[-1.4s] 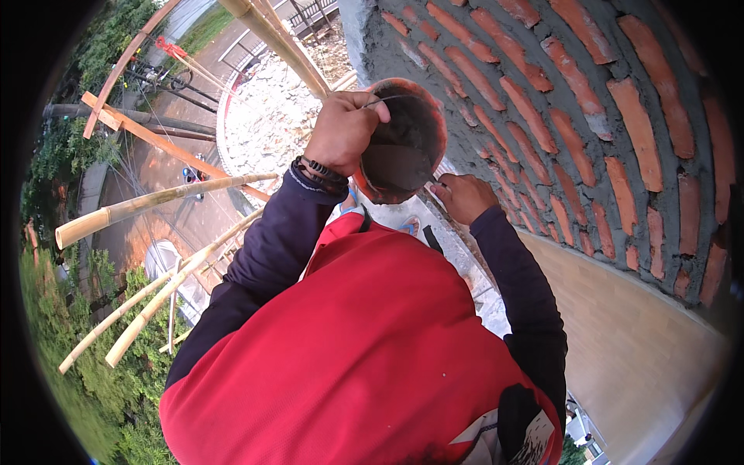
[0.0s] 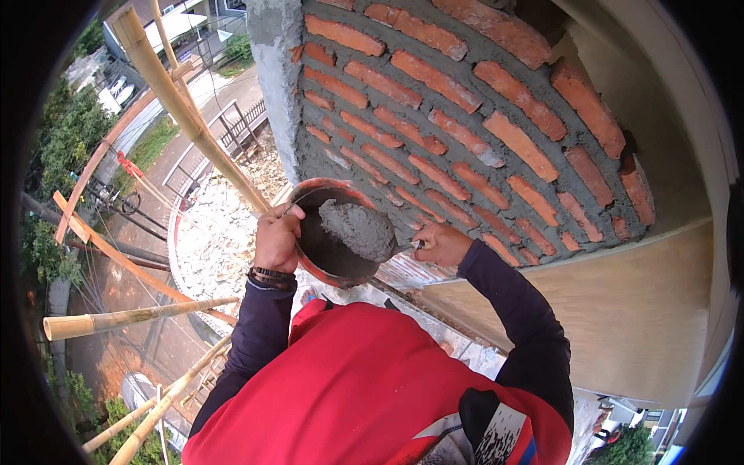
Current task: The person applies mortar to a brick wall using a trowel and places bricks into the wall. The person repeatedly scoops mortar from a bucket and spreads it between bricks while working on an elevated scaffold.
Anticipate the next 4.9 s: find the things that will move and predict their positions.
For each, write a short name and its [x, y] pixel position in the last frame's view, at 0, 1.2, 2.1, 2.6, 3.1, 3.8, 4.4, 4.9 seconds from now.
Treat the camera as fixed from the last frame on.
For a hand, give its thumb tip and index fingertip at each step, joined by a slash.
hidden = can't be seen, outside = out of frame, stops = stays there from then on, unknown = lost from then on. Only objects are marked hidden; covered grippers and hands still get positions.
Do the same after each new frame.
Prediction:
orange mortar bucket: [332, 235] [313, 238] [270, 251] [256, 253] [268, 248] [298, 213] [301, 206] [272, 213]
wooden-handled trowel: [372, 236] [616, 75] [527, 17] [545, 79] [426, 11] [353, 206] [324, 241] [325, 193]
left hand: [299, 216]/[304, 211] [279, 218]/[282, 221] [242, 241]/[245, 239] [229, 250]/[232, 249] [237, 240]/[239, 242] [276, 188]/[277, 190] [271, 182]/[272, 185] [238, 206]/[239, 204]
right hand: [416, 255]/[416, 243] [632, 111]/[635, 107] [539, 79]/[554, 79] [539, 103]/[524, 110] [405, 43]/[407, 59] [373, 224]/[383, 224] [347, 254]/[353, 249] [366, 201]/[379, 203]

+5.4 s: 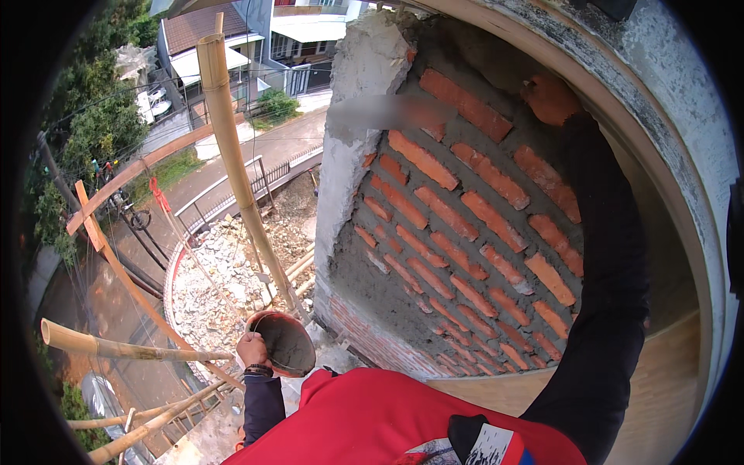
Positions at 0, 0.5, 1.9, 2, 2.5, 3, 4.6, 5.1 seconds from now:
orange mortar bucket: [281, 344] [278, 346] [270, 348] [267, 347] [266, 351] [270, 355] [434, 355] [434, 358]
wooden-handled trowel: [502, 70] [496, 62] [540, 112] [517, 105] [422, 101] [453, 123] [427, 354] [414, 353]
left hand: [259, 335]/[259, 335] [251, 345]/[250, 342] [240, 344]/[242, 345] [238, 345]/[241, 345] [233, 348]/[235, 348] [235, 347]/[242, 353] [421, 331]/[424, 334] [417, 330]/[422, 330]
right hand: [522, 94]/[528, 95] [513, 83]/[517, 80] [540, 147]/[540, 147] [515, 141]/[507, 148] [403, 122]/[400, 134] [433, 164]/[434, 168] [431, 377]/[432, 373] [434, 377]/[435, 370]

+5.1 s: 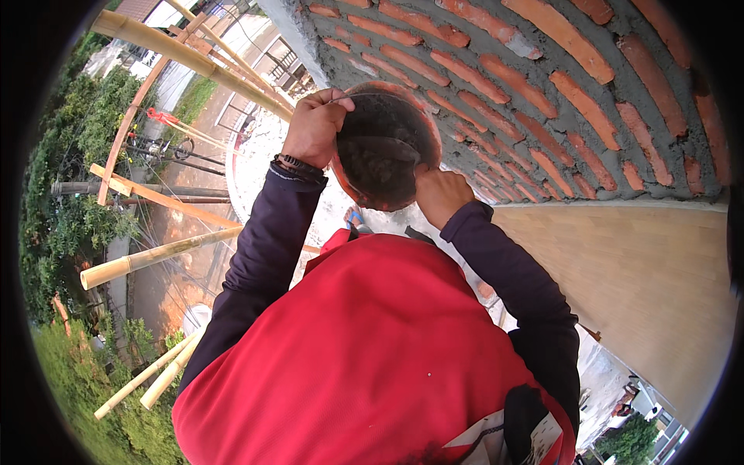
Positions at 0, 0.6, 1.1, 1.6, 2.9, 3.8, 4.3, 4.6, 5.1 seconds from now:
orange mortar bucket: [385, 145] [367, 123] [366, 131] [378, 143] [381, 145] [383, 143] [351, 139] [330, 159] [341, 159]
wooden-handled trowel: [392, 152] [396, 94] [365, 138] [381, 146] [392, 150] [372, 172] [434, 131] [646, 19] hidden
left hand: [349, 108]/[353, 106] [322, 93]/[331, 84] [318, 100]/[326, 90] [333, 106]/[340, 101] [333, 118]/[342, 107] [343, 113]/[353, 107] [302, 116]/[301, 112] [300, 133]/[296, 136] [304, 132]/[301, 135]
right hand: [423, 184]/[427, 176] [399, 136]/[407, 135] [391, 163]/[398, 156] [397, 186]/[401, 197] [409, 187]/[412, 181] [388, 197]/[391, 187] [489, 173]/[490, 175] [694, 106]/[690, 116] unknown

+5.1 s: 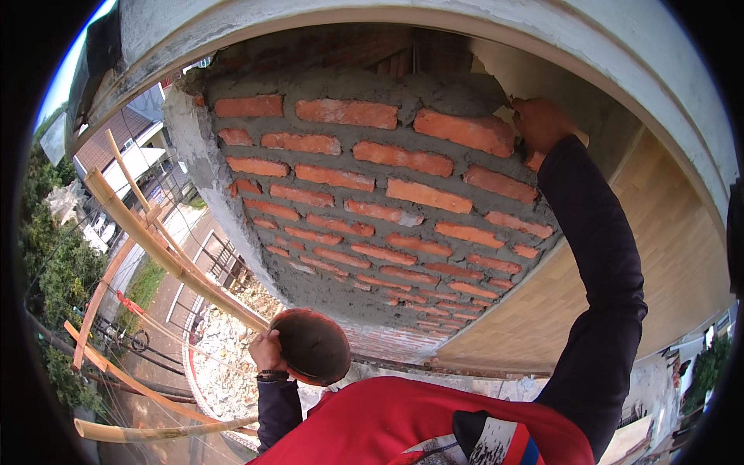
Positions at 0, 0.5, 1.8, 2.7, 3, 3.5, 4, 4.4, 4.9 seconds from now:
orange mortar bucket: [310, 346] [331, 326] [360, 304] [369, 304] [353, 307] [333, 331] [338, 332] [347, 326] [376, 305]
wooden-handled trowel: [493, 93] [431, 244] [373, 313] [353, 329] [376, 306] [525, 143] [538, 117] [548, 120] [388, 312]
left hand: [276, 330]/[275, 333] [306, 302]/[305, 304] [331, 290]/[337, 286] [335, 296]/[343, 289] [309, 293]/[310, 281] [300, 318]/[298, 318] [302, 316]/[299, 318] [313, 305]/[310, 310] [350, 293]/[356, 286]
right hand: [521, 119]/[520, 113] [475, 275]/[473, 260] [392, 342]/[393, 333] [373, 346]/[373, 341] [415, 328]/[421, 324] [567, 174]/[567, 178] [572, 144]/[568, 136] [563, 177]/[562, 165] [414, 327]/[415, 323]

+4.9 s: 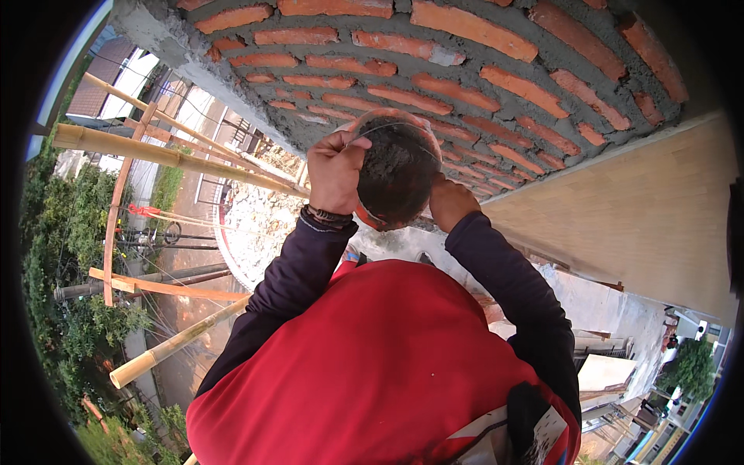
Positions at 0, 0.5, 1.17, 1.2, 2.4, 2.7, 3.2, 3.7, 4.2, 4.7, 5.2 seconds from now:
orange mortar bucket: [394, 167] [397, 165] [396, 163] [397, 164] [398, 185] [393, 182] [406, 173] [399, 166] [403, 180] [391, 171] [375, 161]
wooden-handled trowel: [413, 172] [398, 175] [405, 161] [411, 152] [415, 177] [434, 173] [388, 207] [396, 180] [454, 196] [383, 200] [414, 169]
left hand: [358, 151]/[367, 142] [353, 141]/[364, 133] [342, 135]/[351, 126] [343, 135]/[352, 127] [366, 169]/[374, 165] [363, 171]/[372, 166] [364, 182]/[380, 173] [347, 164]/[357, 153] [367, 174]/[378, 167] [352, 177]/[364, 168] [305, 165]/[303, 148]
right hand: [442, 195]/[445, 189] [419, 202]/[422, 199] [416, 195]/[420, 190] [413, 197]/[417, 191] [427, 207]/[428, 203] [445, 215]/[449, 211] [404, 218]/[401, 219] [422, 215]/[428, 207] [468, 220]/[480, 226] [399, 218]/[398, 207] [464, 202]/[465, 189]

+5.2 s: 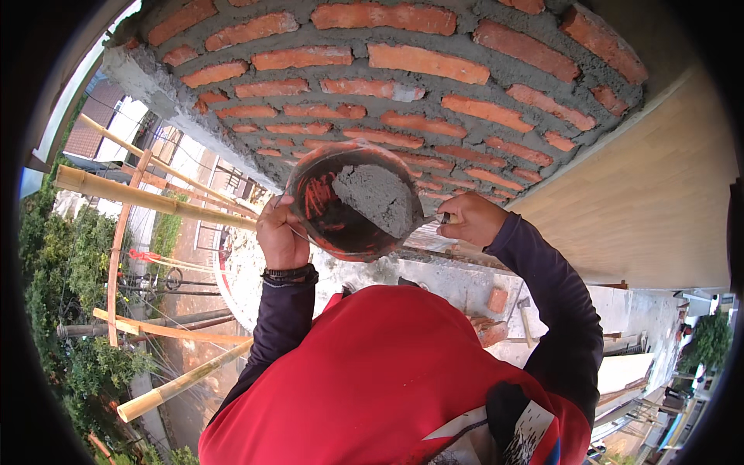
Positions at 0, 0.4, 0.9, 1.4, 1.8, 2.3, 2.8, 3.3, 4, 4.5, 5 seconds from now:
orange mortar bucket: [352, 201] [329, 237] [340, 246] [336, 241] [319, 239] [323, 231] [369, 209] [401, 202] [415, 205] [422, 215] [449, 218]
wooden-handled trowel: [389, 205] [598, 52] outside outside outside [629, 62] [435, 182] [415, 221] [442, 215] [432, 230] [429, 233]
left hand: [289, 210]/[286, 195] [288, 232]/[287, 240] [293, 249]/[293, 251] [295, 239]/[294, 245] [285, 232]/[280, 241] [288, 217]/[285, 223] [329, 201]/[329, 197] [359, 199]/[366, 191] [376, 210]/[384, 208] [387, 217]/[396, 217] [388, 218]/[408, 218]
right hand: [440, 230]/[440, 217] [653, 115]/[652, 118] [638, 41]/[634, 32] [637, 23]/[641, 20] outside [634, 104]/[635, 116] [473, 240]/[472, 221] [430, 247]/[433, 239] [447, 246]/[450, 238] [444, 260]/[447, 250] [441, 274]/[439, 271]

